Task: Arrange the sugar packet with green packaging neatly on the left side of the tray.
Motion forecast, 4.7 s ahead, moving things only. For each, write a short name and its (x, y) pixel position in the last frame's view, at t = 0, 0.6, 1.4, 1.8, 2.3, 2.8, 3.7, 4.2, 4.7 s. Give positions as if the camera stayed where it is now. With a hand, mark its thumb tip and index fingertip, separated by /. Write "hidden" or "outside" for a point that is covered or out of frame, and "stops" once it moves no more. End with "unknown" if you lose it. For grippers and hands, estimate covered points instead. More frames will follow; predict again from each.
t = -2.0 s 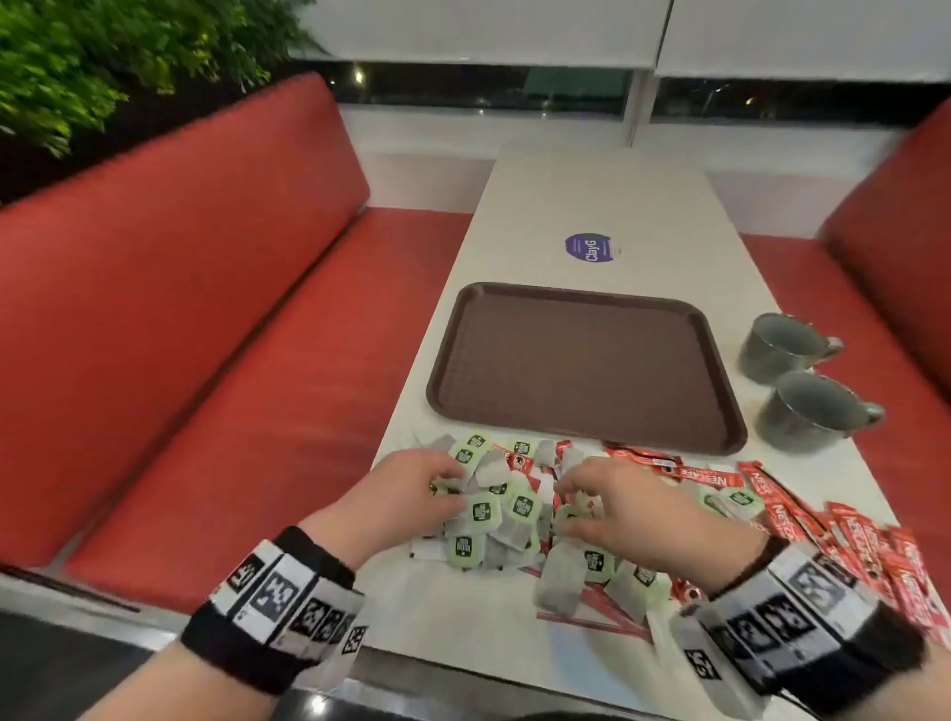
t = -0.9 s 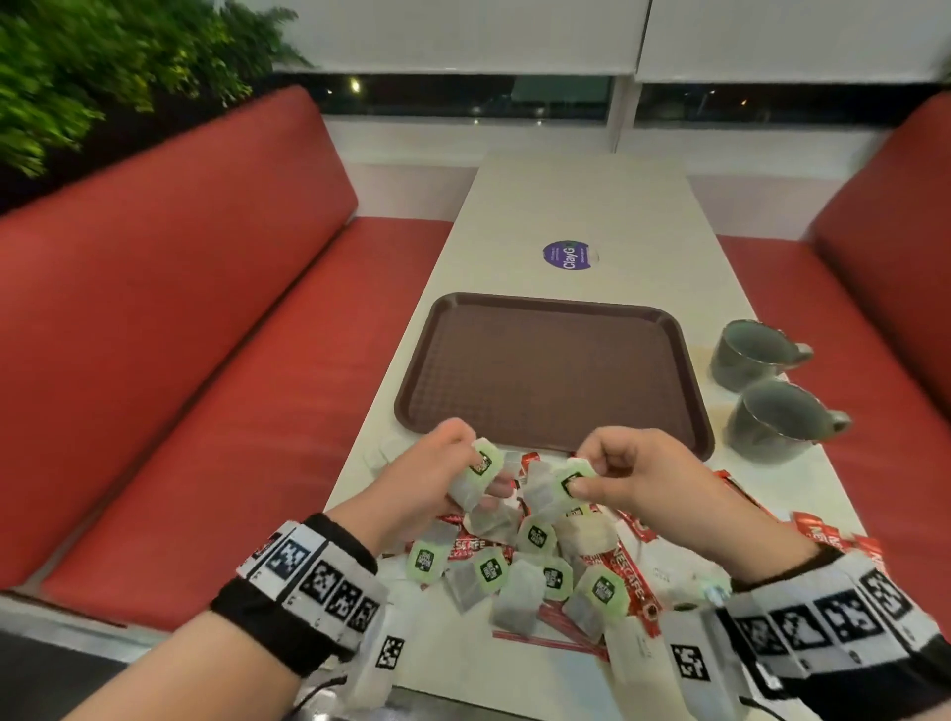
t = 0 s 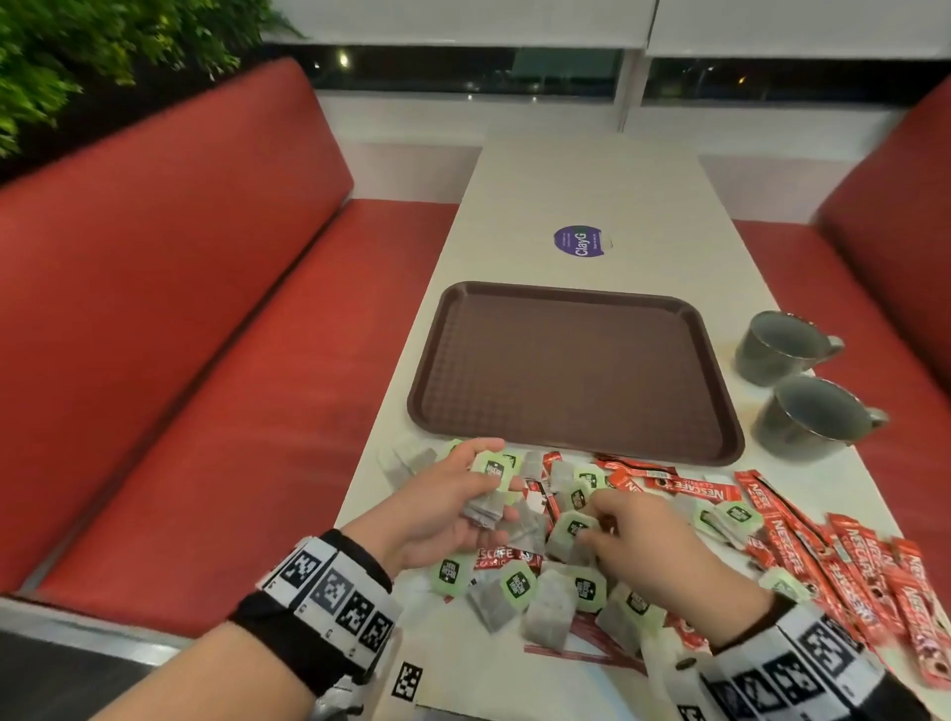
green-tagged tea bag: (571, 537) (496, 420) (468, 283) (464, 287) (454, 281) (453, 261) (453, 261) (453, 261) hidden
green-tagged tea bag: (492, 485) (464, 401) (415, 314) (411, 305) (409, 290) (440, 276) (452, 282) (436, 252) (436, 252)
green-tagged tea bag: hidden hidden (406, 333) (401, 333) (398, 319) (408, 327) (405, 321) (425, 318) (456, 297)
left hand: (502, 477)/(513, 446) (503, 431)/(514, 404) (429, 339)/(414, 305) (423, 332)/(414, 309) (421, 318)/(419, 300) (413, 320)/(417, 307) (416, 317)/(416, 307) (444, 319)/(441, 304) (414, 321)/(409, 315)
right hand: (576, 527)/(596, 537) (497, 427)/(510, 424) (479, 290)/(479, 289) (476, 290)/(472, 285) (455, 271)/(455, 277) (456, 293)/(458, 293) (473, 280)/(472, 282) (433, 314)/(434, 313) (469, 297)/(467, 296)

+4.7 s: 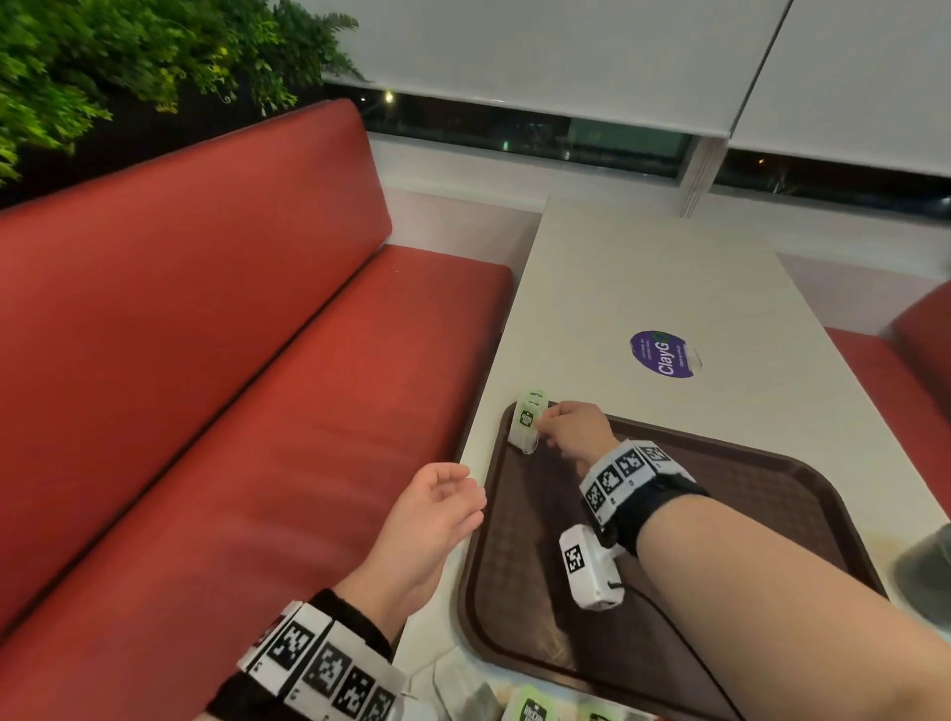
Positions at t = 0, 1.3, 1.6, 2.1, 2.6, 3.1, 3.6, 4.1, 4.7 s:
green-tagged tea bag: hidden hidden hidden outside outside outside (567, 658) (523, 452) (522, 448)
green-tagged tea bag: hidden outside (541, 715) (520, 706) (496, 703) (505, 672) (497, 577) (447, 553) (456, 542)
green-tagged tea bag: hidden outside outside (511, 710) (498, 654) (469, 603) (445, 561) (426, 527) (435, 513)
left hand: (483, 486)/(474, 469) outside/(521, 702) outside/(533, 677) (528, 712)/outside outside/(526, 704) (549, 702)/(549, 696) (540, 603)/(542, 603) (443, 545)/(465, 548) (450, 550)/(473, 539)
right hand: (539, 425)/(541, 429) outside outside/(565, 716) outside outside/(567, 719) outside (550, 611)/(562, 614) (534, 454)/(533, 452) (545, 430)/(547, 423)

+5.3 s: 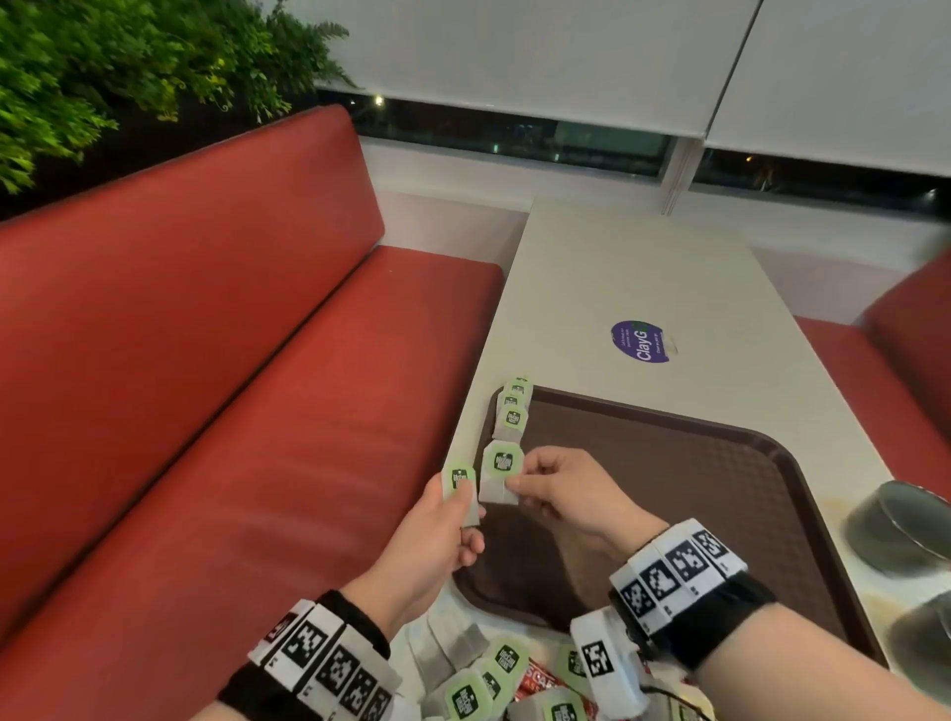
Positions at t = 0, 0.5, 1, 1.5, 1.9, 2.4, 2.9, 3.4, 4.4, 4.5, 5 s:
green-tagged tea bag: (501, 471) (511, 427) (505, 430) (509, 421) (509, 421) hidden hidden hidden hidden hidden hidden
green-tagged tea bag: (461, 492) (436, 501) (447, 498) (501, 458) (505, 446) stops
green-tagged tea bag: hidden hidden hidden hidden hidden (503, 674) (476, 699) (486, 711) (496, 605) (494, 590) (510, 476)
green-tagged tea bag: hidden hidden hidden hidden hidden (463, 710) outside outside (488, 566) (488, 554) (459, 543)
left hand: (472, 479)/(482, 472) (442, 491)/(457, 489) (454, 508)/(467, 493) (471, 505)/(472, 489) (415, 526)/(418, 515) (419, 614)/(420, 618) outside/(443, 684) outside/(461, 663) (514, 606)/(521, 593) (514, 586)/(522, 581) (464, 546)/(479, 546)
right hand: (505, 483)/(520, 487) (520, 436)/(521, 432) (507, 425)/(507, 432) (510, 458)/(508, 465) (513, 447)/(516, 444) (529, 501)/(532, 498) (455, 699)/(489, 651) (503, 695)/(498, 693) (508, 627)/(512, 634) (507, 613)/(511, 621) (523, 489)/(521, 489)

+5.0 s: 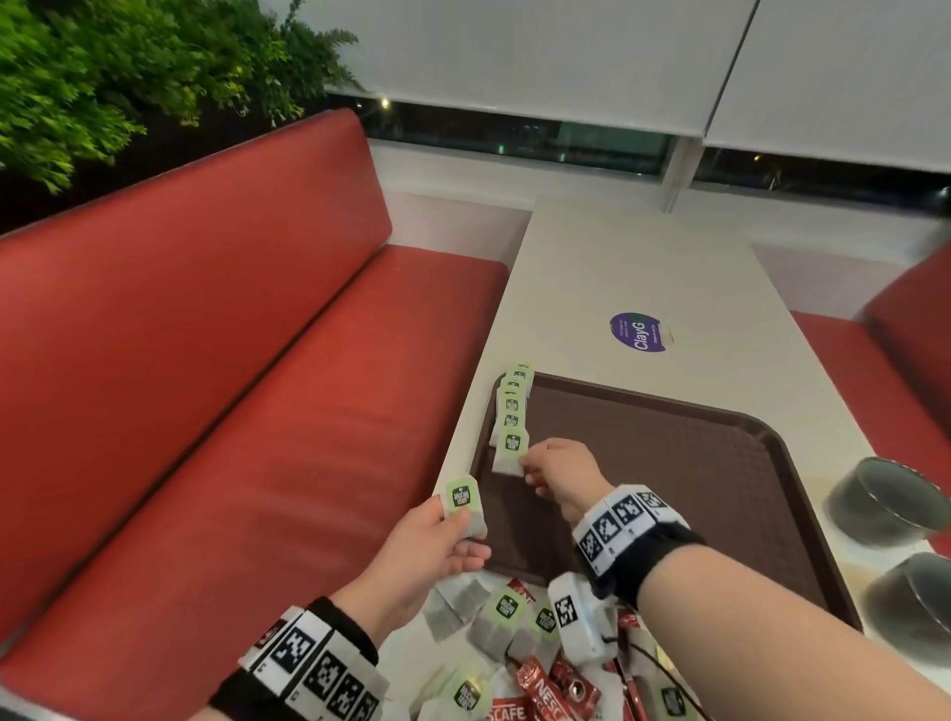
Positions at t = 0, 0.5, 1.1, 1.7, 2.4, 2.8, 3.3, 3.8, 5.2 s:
green-tagged tea bag: (464, 505) (446, 509) (469, 501) (500, 461) stops
green-tagged tea bag: (538, 630) (538, 630) (538, 630) (538, 630) (538, 630) (550, 625) (551, 654) (633, 667) (493, 481)
green-tagged tea bag: (498, 618) (498, 618) (498, 618) (498, 618) (498, 618) (505, 611) (507, 614) (512, 621) (469, 520)
left hand: (468, 509)/(482, 509) (452, 512)/(464, 508) (475, 502)/(487, 494) (417, 520)/(423, 517) (478, 603)/(478, 586) (512, 630)/(509, 575) (509, 633)/(514, 582) (525, 648)/(520, 595) (456, 510)/(463, 502)
right hand: (523, 463)/(521, 463) (523, 448)/(515, 447) (466, 499)/(476, 503) (509, 461)/(510, 455) (542, 566)/(547, 564) (536, 632)/(557, 616) (555, 648)/(572, 661) (630, 652)/(638, 672) (525, 461)/(521, 450)

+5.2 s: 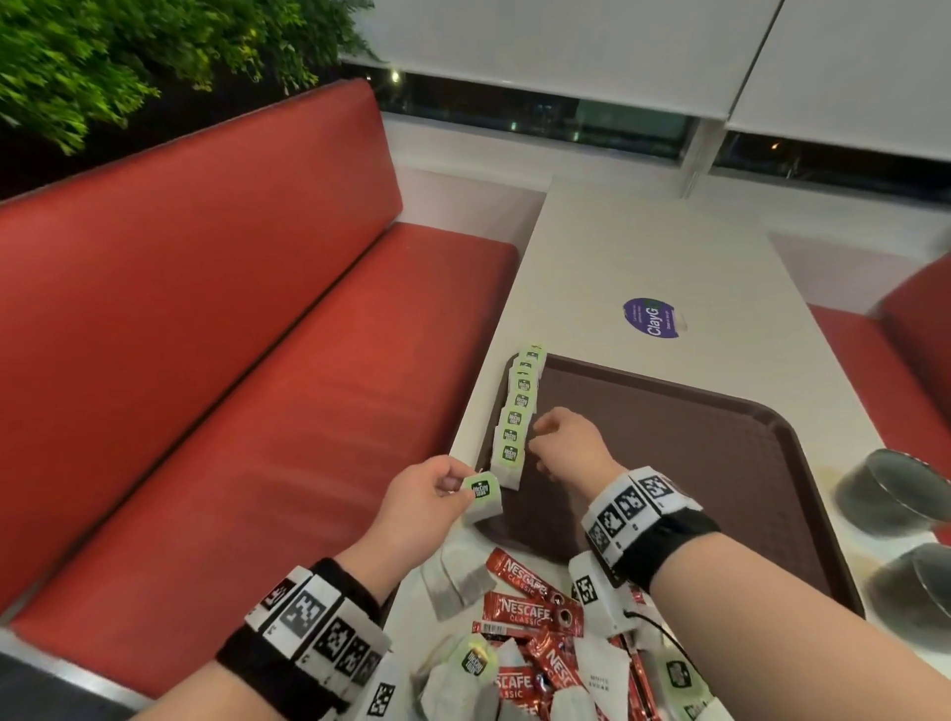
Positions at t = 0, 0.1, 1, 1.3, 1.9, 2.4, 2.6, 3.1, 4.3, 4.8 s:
green-tagged tea bag: (481, 495) (485, 485) (503, 473) (503, 477) (504, 464) stops
green-tagged tea bag: hidden hidden hidden hidden hidden (489, 601) (482, 590) (524, 512) hidden (501, 491)
green-tagged tea bag: (444, 586) (444, 586) (444, 586) (457, 564) (459, 584) (434, 599) (440, 605) (380, 583) (500, 481) (576, 381)
left hand: (470, 484)/(476, 476) (473, 477)/(480, 470) (457, 570)/(442, 523) (457, 577)/(448, 525) (451, 566)/(445, 563) (436, 577)/(443, 574) (444, 585)/(446, 562) (396, 557)/(399, 556) (505, 490)/(504, 469) (486, 488)/(489, 477)
right hand: (537, 440)/(533, 429) (510, 467)/(506, 454) (511, 482)/(513, 476) (514, 472)/(521, 459) (533, 557)/(541, 550) (479, 590)/(495, 572) (487, 580)/(496, 595) (529, 520)/(518, 514) (499, 488)/(503, 490) (592, 391)/(585, 393)

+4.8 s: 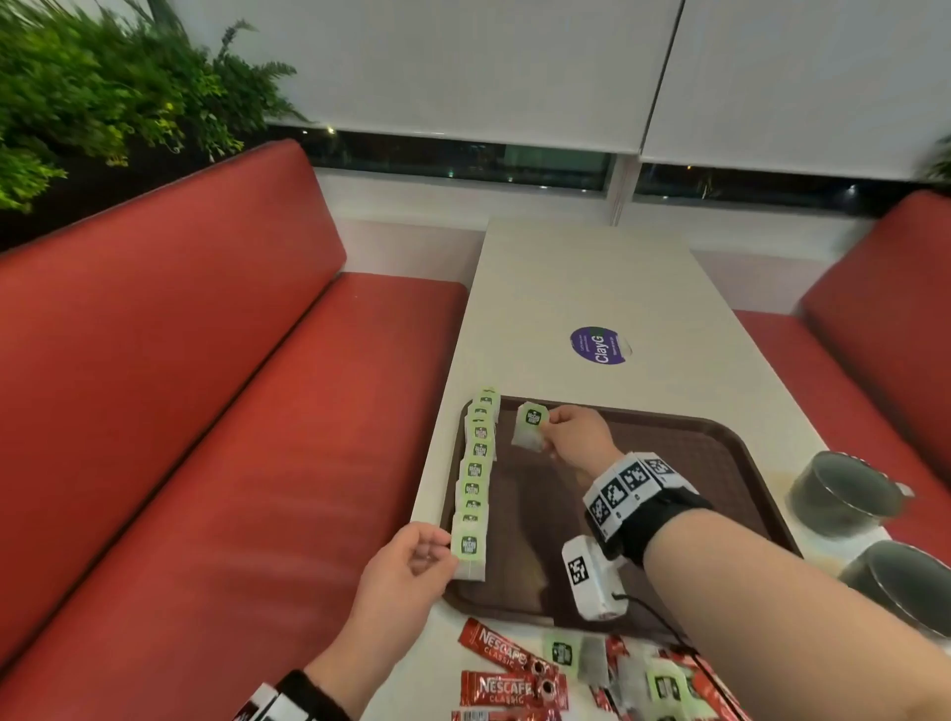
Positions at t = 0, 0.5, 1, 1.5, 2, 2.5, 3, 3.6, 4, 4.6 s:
green-tagged tea bag: (530, 425) (517, 409) stops
green-tagged tea bag: outside outside outside outside outside outside outside outside outside (477, 614)
green-tagged tea bag: hidden hidden hidden outside outside outside outside outside outside (534, 620)
left hand: (449, 557)/(451, 544) (414, 572)/(405, 564) (385, 588)/(382, 576) (429, 693)/(431, 687) outside/(474, 714) outside outside outside outside (529, 646)/(523, 616)
right hand: (548, 433)/(541, 437) (524, 401)/(527, 398) (533, 400)/(531, 399) (612, 657)/(609, 650) outside outside outside outside outside (546, 640)/(548, 646)

